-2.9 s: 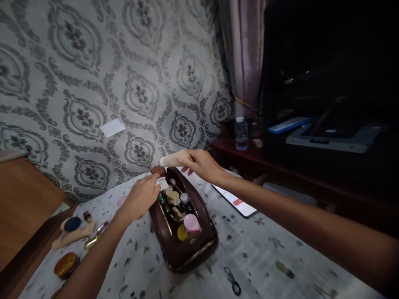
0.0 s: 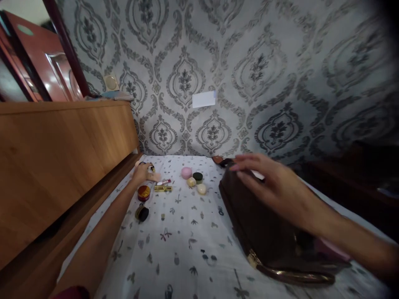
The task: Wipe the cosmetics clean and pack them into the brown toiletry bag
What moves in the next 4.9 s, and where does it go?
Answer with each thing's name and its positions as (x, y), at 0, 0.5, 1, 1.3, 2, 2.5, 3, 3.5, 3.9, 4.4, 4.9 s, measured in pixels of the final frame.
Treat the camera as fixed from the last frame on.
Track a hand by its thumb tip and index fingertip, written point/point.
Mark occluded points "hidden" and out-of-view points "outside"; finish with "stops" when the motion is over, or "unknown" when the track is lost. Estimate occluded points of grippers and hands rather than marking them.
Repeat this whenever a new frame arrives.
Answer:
white wipe: hidden hidden hidden (200, 240) (203, 224) (186, 214) (190, 216) (194, 220) (190, 217) (195, 217) (196, 231)
amber bottle with black and gold cap: (152, 169) (163, 182) (179, 200) (191, 213) (197, 240) (186, 228) (192, 230) (193, 226) (187, 222) (193, 231) (196, 234)
right hand: (239, 173)/(229, 174) (197, 254)/(186, 250) (199, 238)/(192, 235) (202, 217)/(194, 215) (204, 232)/(196, 224) (199, 236)/(200, 237) (201, 238)/(199, 238) (204, 226)/(204, 226) (193, 245)/(187, 223) (193, 244)/(189, 244) (193, 240)/(202, 247)

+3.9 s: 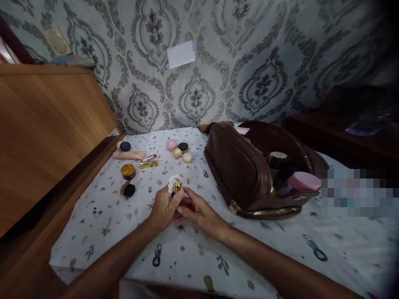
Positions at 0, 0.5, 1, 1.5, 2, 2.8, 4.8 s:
white wipe: (173, 183) (178, 182) (179, 194) (172, 182) (176, 195) (212, 195) (275, 205)
amber bottle with black and gold cap: (176, 190) (185, 195) (189, 197) (181, 200) (192, 196) hidden hidden
left hand: (181, 188)/(179, 198) (178, 184)/(174, 199) (180, 189)/(185, 177) (173, 181)/(178, 194) (189, 199)/(187, 195) (232, 200)/(222, 187) (251, 200)/(280, 180)
right hand: (175, 206)/(171, 189) (174, 206)/(173, 207) (177, 203)/(186, 207) (178, 211)/(180, 211) (183, 210)/(184, 182) (276, 210)/(255, 189) unknown

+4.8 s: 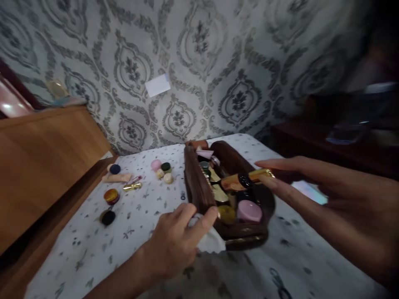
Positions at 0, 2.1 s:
left hand: (192, 232)/(216, 211) (230, 245)/(249, 239)

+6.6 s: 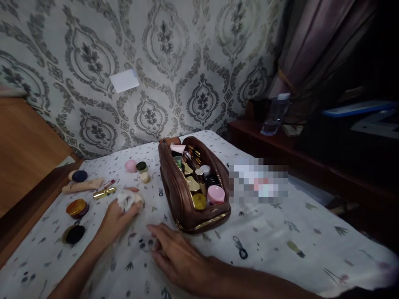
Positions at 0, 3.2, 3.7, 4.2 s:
white wipe: (129, 200) (126, 278) (119, 262) (144, 255)
small cream jar with yellow lid: (138, 201) (139, 254) (141, 249) hidden
left hand: (138, 199)/(138, 194) (135, 242)/(143, 245) (113, 233)/(130, 229) (161, 272)/(153, 230)

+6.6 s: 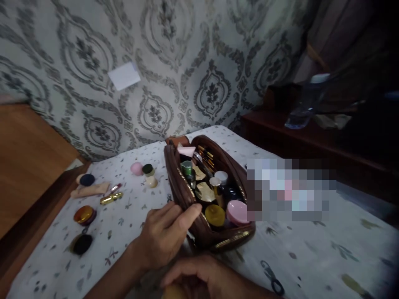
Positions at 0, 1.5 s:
small cream jar with yellow lid: (175, 293) (176, 249)
left hand: (183, 223)/(198, 207) (168, 215)/(177, 200)
right hand: outside/(158, 282) (173, 265)/(173, 222)

